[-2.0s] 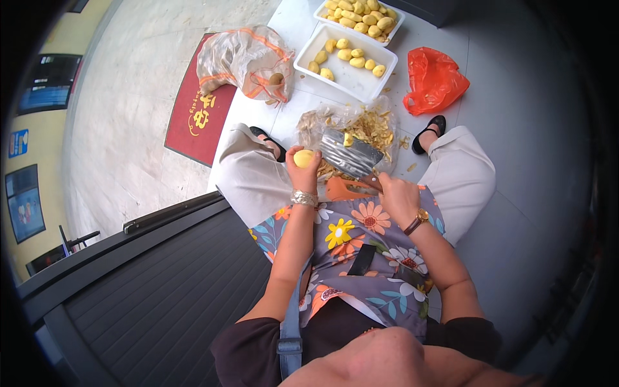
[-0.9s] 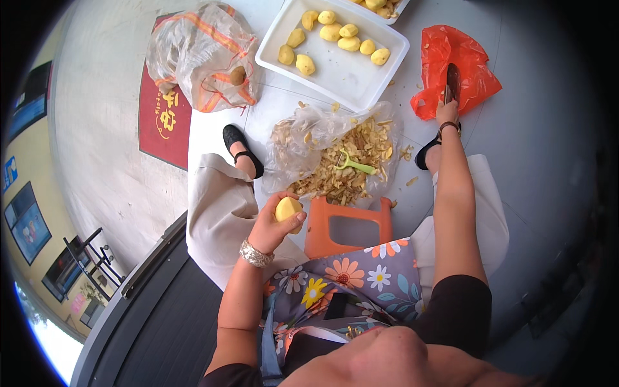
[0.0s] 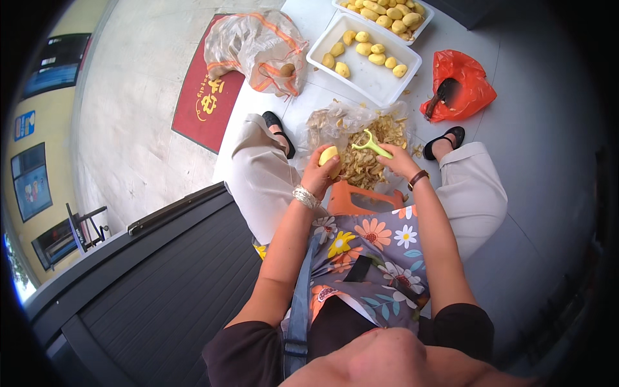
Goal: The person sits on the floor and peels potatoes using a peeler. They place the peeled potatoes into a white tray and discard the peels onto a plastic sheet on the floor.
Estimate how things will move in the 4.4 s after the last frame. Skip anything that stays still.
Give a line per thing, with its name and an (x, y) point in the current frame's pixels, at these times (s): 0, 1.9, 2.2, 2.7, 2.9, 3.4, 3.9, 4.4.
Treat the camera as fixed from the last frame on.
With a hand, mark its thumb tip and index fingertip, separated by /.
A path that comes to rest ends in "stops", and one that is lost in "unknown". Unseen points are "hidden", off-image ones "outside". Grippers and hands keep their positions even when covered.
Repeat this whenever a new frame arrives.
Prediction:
light green peeler: (372, 146) (379, 158) (368, 177) (375, 181) (371, 185) (379, 176) (371, 196) (377, 178)
peeled yellow potato: (328, 156) (352, 173) (350, 177) (342, 165) (340, 165) (343, 166) (361, 164) (360, 63)
left hand: (335, 155)/(333, 148) (332, 173)/(347, 171) (334, 173)/(349, 178) (326, 164)/(344, 165) (329, 165)/(339, 167) (334, 168)/(337, 163) (350, 173)/(348, 163) (358, 179)/(359, 176)
right hand: (378, 162)/(377, 151) (397, 132)/(395, 143) (388, 142)/(385, 153) (385, 151)/(386, 159) (388, 150)/(388, 163) (380, 148)/(379, 156) (361, 156)/(359, 168) (374, 158)/(373, 161)

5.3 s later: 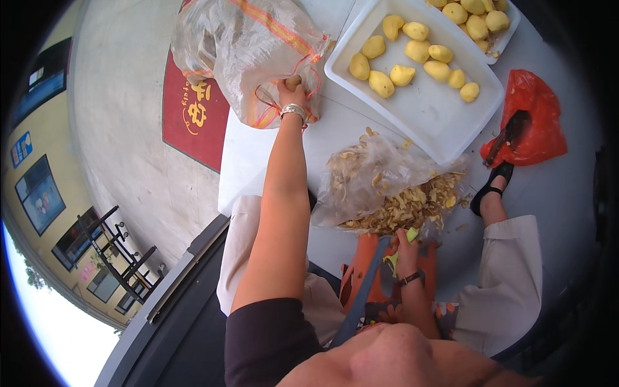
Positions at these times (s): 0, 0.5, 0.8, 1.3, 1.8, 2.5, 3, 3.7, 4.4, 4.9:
light green peeler: (399, 250) (435, 270) (395, 312) (428, 278) (438, 269) (426, 281) (436, 268) (390, 269) (436, 245) (433, 257)
oblong potato: (292, 82) (371, 277) (375, 320) (361, 329) (365, 328) (366, 322) (365, 319) (360, 308) (364, 320) (362, 322)
left hand: (299, 84)/(287, 76) (356, 231)/(380, 231) (366, 279)/(383, 278) (356, 287)/(374, 287) (363, 288)/(377, 290) (360, 280)/(378, 284) (358, 281)/(376, 273) (353, 269)/(369, 263) (356, 280)/(378, 280) (352, 282)/(374, 280)
right hand: (401, 230)/(398, 232) (470, 249)/(457, 255) (410, 295)/(405, 303) (451, 265)/(442, 265) (460, 259)/(454, 257) (454, 270)/(448, 273) (460, 257)/(453, 258) (413, 258)/(405, 256) (458, 238)/(454, 232) (455, 247)/(450, 245)

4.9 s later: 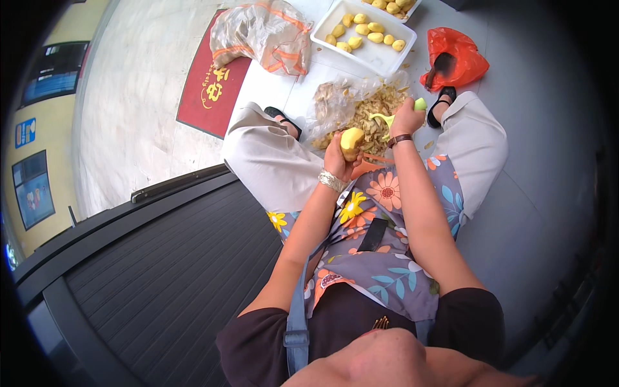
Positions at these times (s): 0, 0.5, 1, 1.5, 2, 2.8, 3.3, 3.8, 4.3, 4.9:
light green peeler: (397, 116) (384, 116) (367, 124) (369, 123) (394, 100) (385, 112) (386, 107) (392, 109) (361, 122) (386, 112)
left hand: (337, 130)/(355, 133) (340, 136)/(347, 133) (338, 133)/(356, 141) (336, 131)/(351, 130) (337, 134)/(352, 139) (336, 136)/(352, 140) (338, 136)/(351, 140) (339, 136)/(352, 137) (332, 133)/(348, 137) (345, 139)/(357, 140)
right hand: (406, 97)/(404, 102) (392, 95)/(392, 101) (373, 100)/(373, 109) (379, 99)/(380, 108) (403, 76)/(402, 84) (394, 87)/(405, 89) (392, 85)/(401, 87) (402, 87)/(409, 91) (375, 95)/(383, 98) (394, 87)/(399, 91)

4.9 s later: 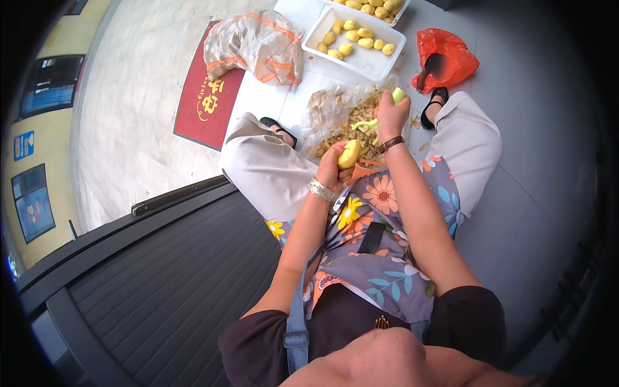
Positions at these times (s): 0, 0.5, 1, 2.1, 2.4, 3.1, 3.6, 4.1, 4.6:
light green peeler: (378, 116) (382, 130) (385, 129) (361, 133) (387, 100) (393, 140) (374, 153) (367, 144) (405, 128)
oblong potato: (348, 154) (341, 146) (342, 153) (344, 150) (353, 125) (285, 117) (285, 117) (287, 121) (362, 139)
left hand: (339, 145)/(351, 145) (343, 147)/(341, 137) (341, 155)/(338, 139) (329, 137)/(346, 133) (339, 143)/(345, 141) (330, 149)/(326, 146) (292, 139)/(285, 132) (291, 124)/(288, 128) (369, 154)/(368, 132)
right hand: (385, 91)/(390, 94) (398, 107)/(397, 113) (399, 108)/(397, 113) (367, 108)/(371, 112) (379, 92)/(384, 94) (399, 121)/(402, 124) (378, 134)/(378, 138) (371, 127)/(372, 131) (423, 98)/(420, 107)

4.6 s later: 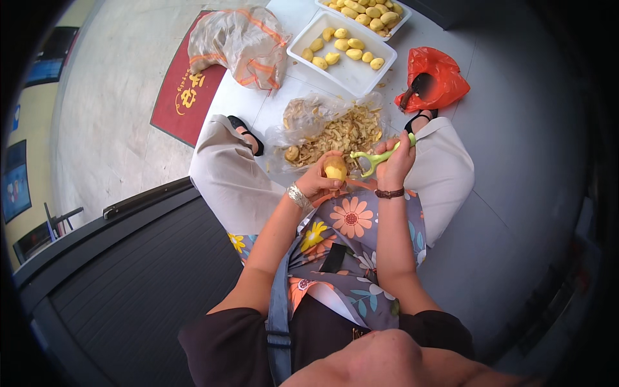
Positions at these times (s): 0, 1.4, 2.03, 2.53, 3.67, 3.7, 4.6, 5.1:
light green peeler: (380, 158) (349, 167) (357, 161) (356, 151) (351, 154) (346, 157) (354, 163) (362, 159)
oblong potato: (335, 168) (327, 179) stops
left hand: (340, 181)/(342, 156) (339, 188)/(339, 161) (337, 184)/(335, 160) (340, 185)/(335, 161) (336, 185)/(330, 158) (335, 184)/(329, 157) (332, 182)/(336, 164) (332, 183)/(332, 161)
right hand: (403, 131)/(399, 138) (361, 130)/(363, 137) (369, 131)/(369, 138) (356, 132)/(364, 133) (357, 125)/(362, 133) (353, 128)/(358, 138) (371, 129)/(374, 140) (380, 128)/(382, 142)

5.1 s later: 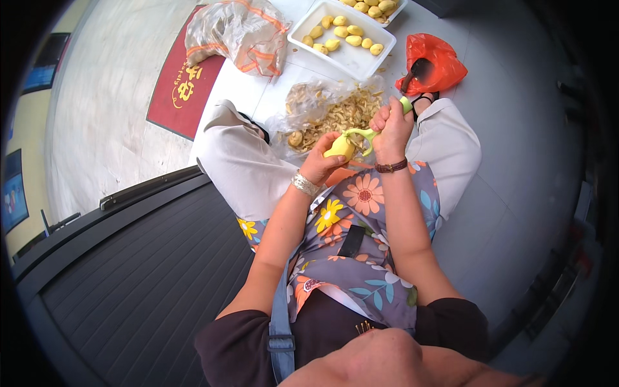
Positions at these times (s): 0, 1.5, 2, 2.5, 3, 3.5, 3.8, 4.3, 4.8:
light green peeler: (374, 130) (376, 120) (376, 125) (376, 125) (373, 129) (374, 127) (375, 124) (382, 126) (344, 141)
oblong potato: (339, 149) (333, 149) (334, 146) (332, 150) (330, 150) (328, 153) (329, 156) (324, 144) (329, 145)
left hand: (343, 157)/(342, 136) (323, 140)/(338, 137) (324, 137)/(337, 132) (320, 137)/(336, 137) (316, 134)/(338, 140) stops
right hand: (391, 98)/(394, 111) (392, 92)/(394, 101) (397, 95)/(398, 109) (394, 97)/(394, 109) (395, 99)/(394, 113) (396, 96)/(396, 112) (392, 95)/(391, 106) (397, 100)/(392, 108) (356, 106)/(353, 116)

